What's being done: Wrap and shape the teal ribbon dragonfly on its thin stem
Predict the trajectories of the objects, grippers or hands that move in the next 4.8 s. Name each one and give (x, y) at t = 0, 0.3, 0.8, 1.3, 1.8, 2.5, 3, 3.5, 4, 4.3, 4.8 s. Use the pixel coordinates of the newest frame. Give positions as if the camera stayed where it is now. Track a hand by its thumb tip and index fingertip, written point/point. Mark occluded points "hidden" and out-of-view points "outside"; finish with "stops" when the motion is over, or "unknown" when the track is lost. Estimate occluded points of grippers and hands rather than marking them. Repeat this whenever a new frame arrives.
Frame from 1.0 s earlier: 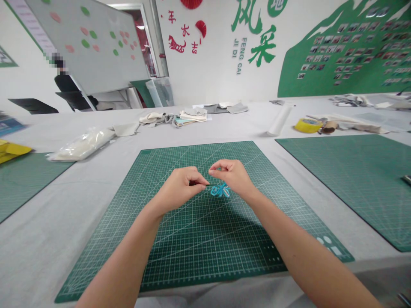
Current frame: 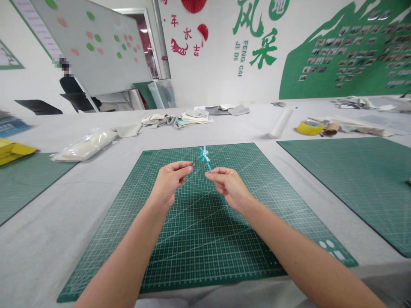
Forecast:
teal and white ribbon dragonfly on a thin stem: (204, 156) (203, 157) (217, 185) (219, 195) (224, 197) (212, 162) (202, 156) (210, 167) (223, 197) (227, 197) (220, 170)
left hand: (195, 169)/(193, 166) (193, 168)/(192, 165) (202, 182)/(207, 182) (205, 189)/(209, 190) (207, 193)/(211, 194) (200, 171)/(199, 167) (193, 168)/(192, 165) (197, 174)/(200, 172) (206, 191)/(212, 193) (208, 194)/(213, 196) (205, 177)/(204, 176)
right hand: (206, 175)/(211, 177) (205, 175)/(205, 178) (213, 170)/(209, 172) (209, 176)/(204, 180) (211, 171)/(212, 173) (209, 176)/(211, 176) (204, 178)/(208, 178) (209, 177)/(204, 180) (211, 171)/(209, 173) (210, 172)/(212, 174) (208, 177)/(211, 178)

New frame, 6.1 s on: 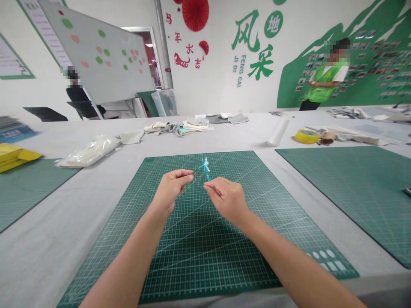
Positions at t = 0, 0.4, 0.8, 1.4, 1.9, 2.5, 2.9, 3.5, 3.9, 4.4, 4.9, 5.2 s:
teal and white ribbon dragonfly on a thin stem: (205, 166) (214, 193) (219, 200) (222, 182) (207, 164) (213, 179) (220, 200) (218, 176) (205, 165) (209, 172) (219, 201) (222, 204)
left hand: (196, 177)/(196, 175) (201, 187)/(206, 187) (203, 194)/(211, 197) (205, 186)/(206, 186) (197, 176)/(196, 173) (200, 183)/(203, 181) (204, 195)/(211, 198) (204, 183)/(204, 180) (195, 175)/(195, 173) (198, 181)/(199, 178) (205, 198)/(212, 199) (206, 200)/(211, 201)
right hand: (208, 187)/(205, 191) (214, 180)/(209, 182) (213, 178)/(211, 180) (212, 183)/(215, 183) (205, 186)/(210, 187) (213, 182)/(207, 183) (214, 176)/(211, 180) (208, 186)/(211, 186) (205, 186)/(210, 187) (210, 185)/(205, 186) (212, 180)/(210, 182) (211, 179)/(212, 181)

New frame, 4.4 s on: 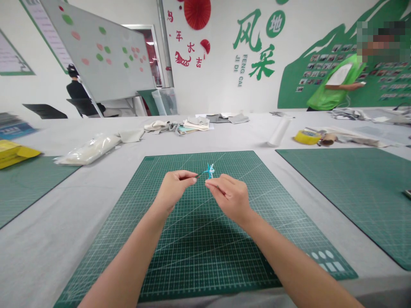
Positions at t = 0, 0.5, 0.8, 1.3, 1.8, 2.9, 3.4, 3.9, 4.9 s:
teal and white ribbon dragonfly on a thin stem: (209, 171) (219, 201) (221, 203) (220, 178) (205, 164) (215, 195) (218, 204) (224, 199) (201, 162)
left hand: (198, 180)/(199, 177) (205, 197)/(212, 199) (206, 199)/(211, 200) (205, 184)/(205, 181) (195, 176)/(195, 173) (204, 190)/(208, 189) (206, 199)/(212, 201) (207, 196)/(211, 198) (193, 175)/(192, 171)
right hand: (211, 184)/(205, 185) (213, 179)/(210, 181) (211, 179)/(212, 181) (209, 182)/(213, 183) (205, 185)/(209, 186) (215, 179)/(209, 180) (213, 179)/(208, 182) (211, 180)/(213, 182) (207, 185)/(204, 186)

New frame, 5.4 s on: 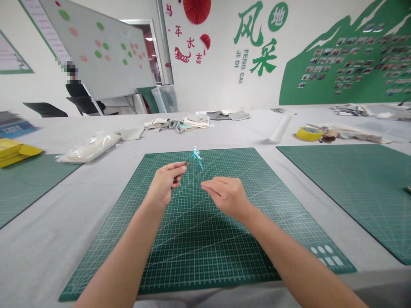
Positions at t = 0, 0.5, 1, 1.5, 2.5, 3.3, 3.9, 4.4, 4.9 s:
teal and white ribbon dragonfly on a thin stem: (196, 156) (197, 154) (216, 164) (215, 162) (223, 164) stops
left hand: (189, 169)/(188, 165) (191, 167)/(189, 164) (207, 176)/(208, 174) (207, 175)/(208, 171) (208, 180)/(211, 180) (208, 179)/(210, 187) (212, 180)/(212, 188) (215, 182)/(216, 189) (267, 283)/(285, 299)
right hand: (206, 187)/(201, 189) (209, 182)/(209, 178) (205, 176)/(203, 168) (205, 176)/(206, 171) (212, 170)/(218, 174) stops

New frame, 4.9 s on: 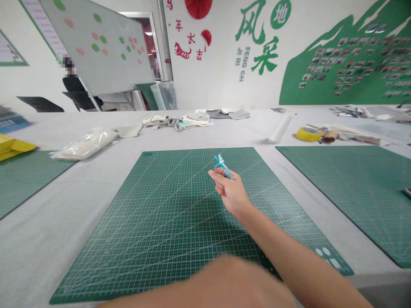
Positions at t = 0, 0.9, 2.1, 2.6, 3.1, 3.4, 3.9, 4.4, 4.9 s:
teal and white ribbon dragonfly on a thin stem: (221, 164) (215, 166) (208, 170) (209, 193) (212, 203) (214, 204) (212, 176) (203, 164) (202, 168)
left hand: (267, 291)/(285, 307) (207, 178)/(204, 183) (195, 178)/(198, 177) (197, 188)/(202, 190) (197, 196)/(203, 202) (197, 198)/(203, 203) (196, 181)/(196, 182) (191, 174)/(192, 173) (191, 176)/(193, 175)
right hand: (210, 171)/(216, 175) (205, 174)/(207, 176) (206, 183)/(203, 185) (208, 179)/(204, 180) (205, 180)/(204, 183) (203, 183)/(205, 186) (205, 187)/(205, 187) (198, 185)/(205, 189) (205, 186)/(200, 189)

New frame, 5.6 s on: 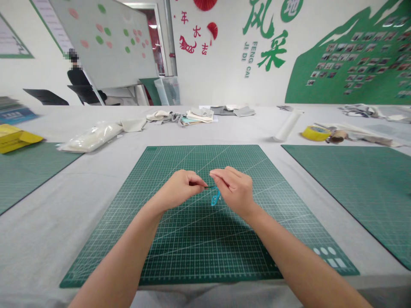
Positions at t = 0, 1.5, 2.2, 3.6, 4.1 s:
teal and white ribbon dragonfly on a thin stem: (216, 196) (211, 160) (212, 187) (220, 174) (206, 158)
left hand: (204, 188)/(209, 192) (198, 169)/(199, 166) (202, 181)/(205, 182) (203, 178)/(206, 177) (194, 168)/(195, 166)
right hand: (215, 175)/(209, 177) (207, 179)/(212, 182) (214, 179)/(207, 179) (210, 178)/(214, 179) (207, 178)/(210, 186)

